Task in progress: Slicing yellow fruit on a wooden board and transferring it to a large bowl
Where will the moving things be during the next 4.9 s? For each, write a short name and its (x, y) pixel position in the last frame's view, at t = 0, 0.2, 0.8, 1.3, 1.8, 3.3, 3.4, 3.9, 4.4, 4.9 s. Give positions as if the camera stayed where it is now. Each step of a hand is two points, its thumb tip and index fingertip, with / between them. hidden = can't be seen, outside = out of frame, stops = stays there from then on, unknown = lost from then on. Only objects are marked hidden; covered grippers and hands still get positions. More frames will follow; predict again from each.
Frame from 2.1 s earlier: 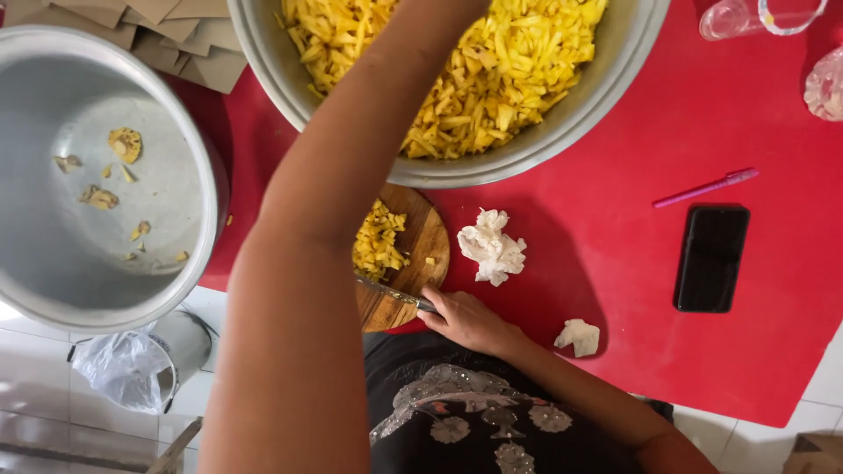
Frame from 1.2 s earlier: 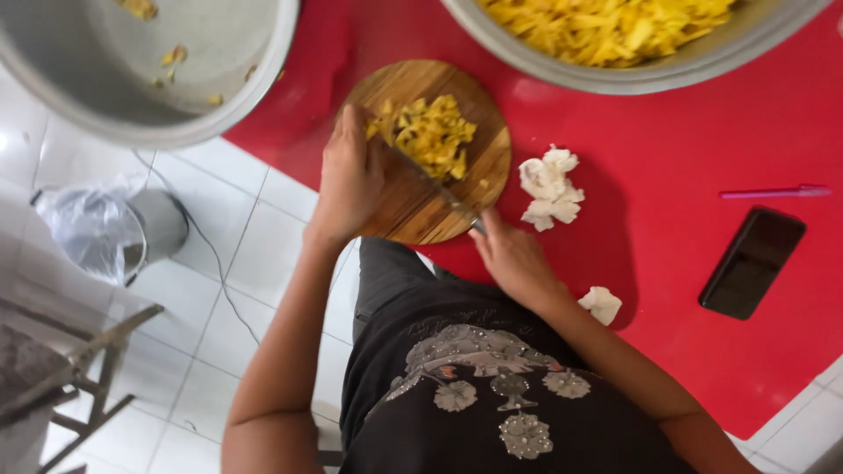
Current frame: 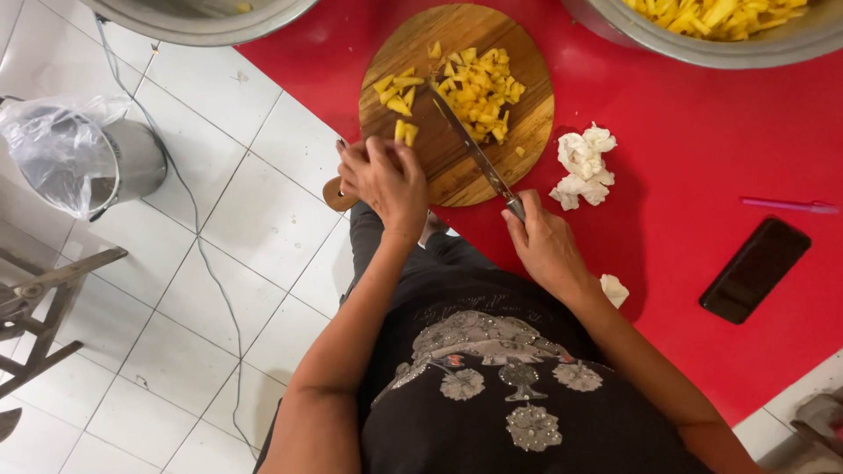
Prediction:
kitchen knife: (477, 153) (479, 162) (471, 178) (474, 187) (479, 185) (474, 198) (486, 186) (486, 173) (475, 187) (489, 199)
yellow fruit piece: (406, 133) (404, 135) (443, 147) (444, 149) (441, 151) (442, 149) hidden hidden hidden hidden
left hand: (403, 142)/(391, 154) (401, 148)/(391, 163) (437, 156)/(431, 161) (435, 160)/(432, 164) (435, 158)/(432, 166) (408, 104)/(383, 102) (395, 109)/(383, 106) (428, 169)/(426, 177) (433, 167)/(431, 171) (426, 163)/(419, 181)
right hand: (506, 211)/(516, 207) (506, 218)/(517, 214) (504, 231)/(513, 224) (512, 239)/(522, 231) (515, 235)/(528, 233) (511, 247)/(526, 242) (517, 239)/(533, 236) (518, 228)/(531, 224) (518, 237)/(531, 234) (532, 250)/(543, 246)

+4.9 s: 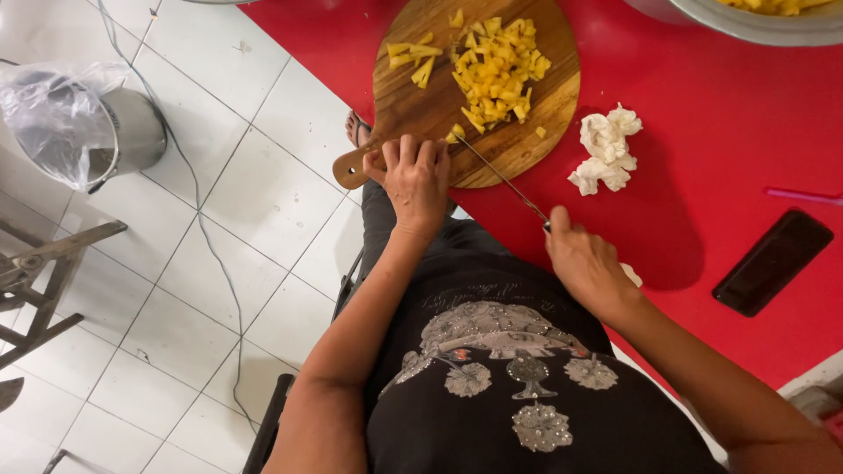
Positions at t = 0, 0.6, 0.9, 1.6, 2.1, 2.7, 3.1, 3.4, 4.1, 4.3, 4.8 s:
kitchen knife: (503, 182) (496, 145) (486, 176) (501, 165) (499, 147) (498, 145) (488, 160) (488, 166) (486, 145) (469, 159) (436, 138)
yellow fruit piece: hidden hidden hidden hidden hidden (449, 117) (456, 137) (453, 136) (447, 143) stops
left hand: (441, 141)/(433, 160) (442, 144)/(438, 164) (443, 144)/(435, 162) (429, 109)/(417, 114) (401, 53)/(408, 50) (430, 122)/(428, 115) (457, 153)/(442, 143) (446, 147)/(441, 151) (446, 149)/(437, 156) (446, 148)/(435, 155) (444, 150)/(424, 157)
right hand: (546, 236)/(557, 232) (528, 210)/(545, 210) (532, 224)/(545, 223) (535, 224)/(549, 222) (531, 210)/(545, 208) (531, 208)/(545, 203) (532, 211)/(545, 207) (537, 214)/(550, 207) (530, 208)/(544, 203) (519, 208)/(533, 203) (499, 186)/(502, 182)

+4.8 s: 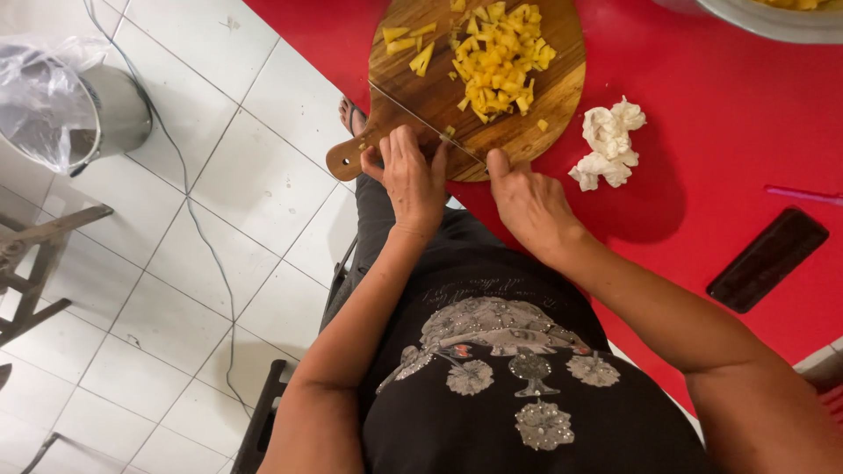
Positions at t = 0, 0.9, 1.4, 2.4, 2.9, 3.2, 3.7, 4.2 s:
kitchen knife: (435, 129) (500, 161) (466, 149) (426, 118) (424, 118) (415, 116) (441, 140) (409, 116)
yellow fruit piece: hidden (425, 55) (446, 133) (441, 130) stops
left hand: (443, 142)/(423, 149) (423, 74)/(406, 56) (447, 147)/(430, 142) (437, 139)/(430, 143) stops
right hand: (499, 180)/(502, 176) (534, 218)/(550, 211) (513, 206)/(525, 200) (489, 168)/(494, 159) (483, 172)/(491, 162) (482, 163)/(487, 156) (495, 190)/(511, 183) (478, 170)/(480, 163)

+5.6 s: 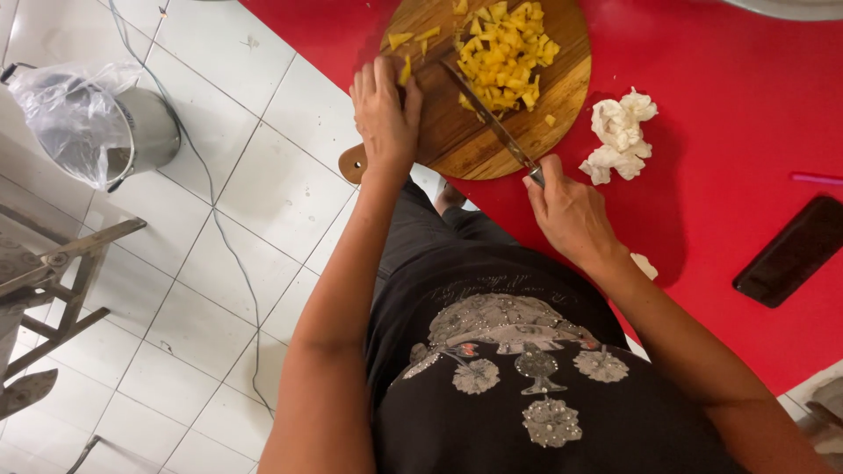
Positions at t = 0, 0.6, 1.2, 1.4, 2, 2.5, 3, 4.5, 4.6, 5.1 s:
kitchen knife: (494, 124) (456, 136) (436, 107) (442, 137) (465, 137) (462, 158) (474, 124) (463, 174) (458, 167) (483, 121)
yellow fruit piece: (404, 71) (444, 131) (443, 133) (443, 131) (440, 132) (438, 127) hidden hidden hidden hidden
left hand: (409, 81)/(398, 75) (443, 137)/(431, 140) (439, 137)/(432, 146) (439, 138)/(432, 147) (438, 132)/(429, 139) (390, 50)/(386, 29) (434, 135)/(423, 120) (433, 37)/(419, 29) (424, 32)/(418, 31) (440, 120)/(433, 112)
right hand: (529, 184)/(545, 178) (506, 189)/(520, 183) (488, 163)/(499, 152) (502, 189)/(513, 180) (505, 193)/(519, 186) (506, 208)/(521, 196) (509, 184)/(524, 177) (498, 216)/(514, 206) (495, 209)/(510, 197) (515, 187)/(530, 181)

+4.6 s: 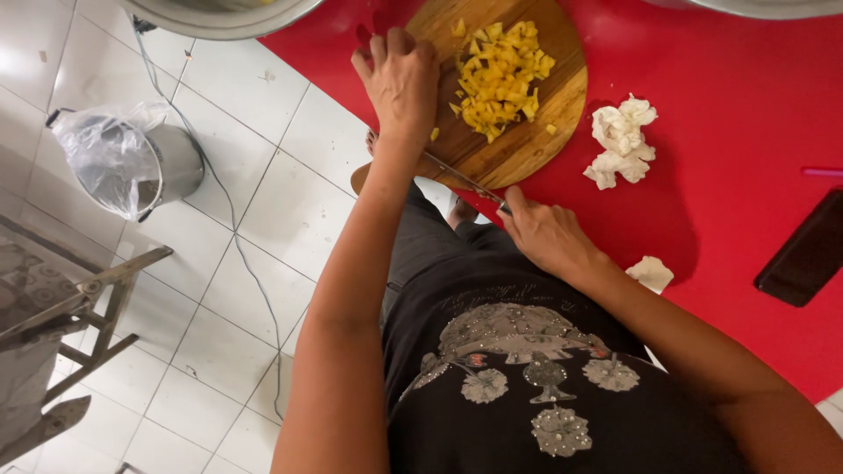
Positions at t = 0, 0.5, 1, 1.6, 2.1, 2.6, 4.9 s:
kitchen knife: (464, 179) (485, 134) (452, 142) (439, 131) (512, 153) (527, 173) (518, 169)
left hand: (425, 56)/(420, 56) (444, 135)/(437, 129) (436, 139)/(430, 140) (429, 138)/(427, 151) (479, 2)/outside outside outside
right hand: (501, 218)/(516, 206) (520, 195)/(534, 189) (495, 196)/(509, 191) (487, 185)/(495, 182) (530, 193)/(546, 183) (537, 197)/(550, 187) (534, 201)/(548, 187)

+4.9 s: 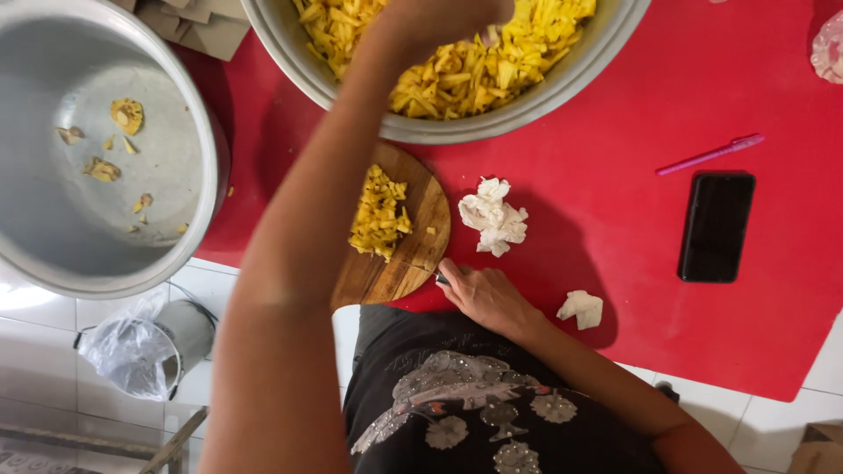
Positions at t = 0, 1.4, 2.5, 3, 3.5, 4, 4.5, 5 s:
kitchen knife: (415, 267) (421, 276) (376, 251) (365, 249) (362, 247) (368, 256) (341, 249) (355, 252)
handful of yellow fruit strips: hidden hidden (310, 266) (324, 262) (323, 254) (327, 251) (327, 254) (321, 259)
left hand: outside/(498, 5) (511, 51)/(512, 36) (312, 256)/(303, 257) (325, 263)/(319, 257) (326, 259)/(324, 261) (331, 257)/(323, 268) (334, 260)/(324, 269) (327, 259)/(316, 269)
right hand: (442, 287)/(446, 272) (438, 292)/(438, 274) (420, 283)/(424, 264) (409, 283)/(420, 273) (406, 286)/(420, 273) (418, 288)/(431, 275) (391, 277)/(402, 269) (405, 283)/(419, 271)

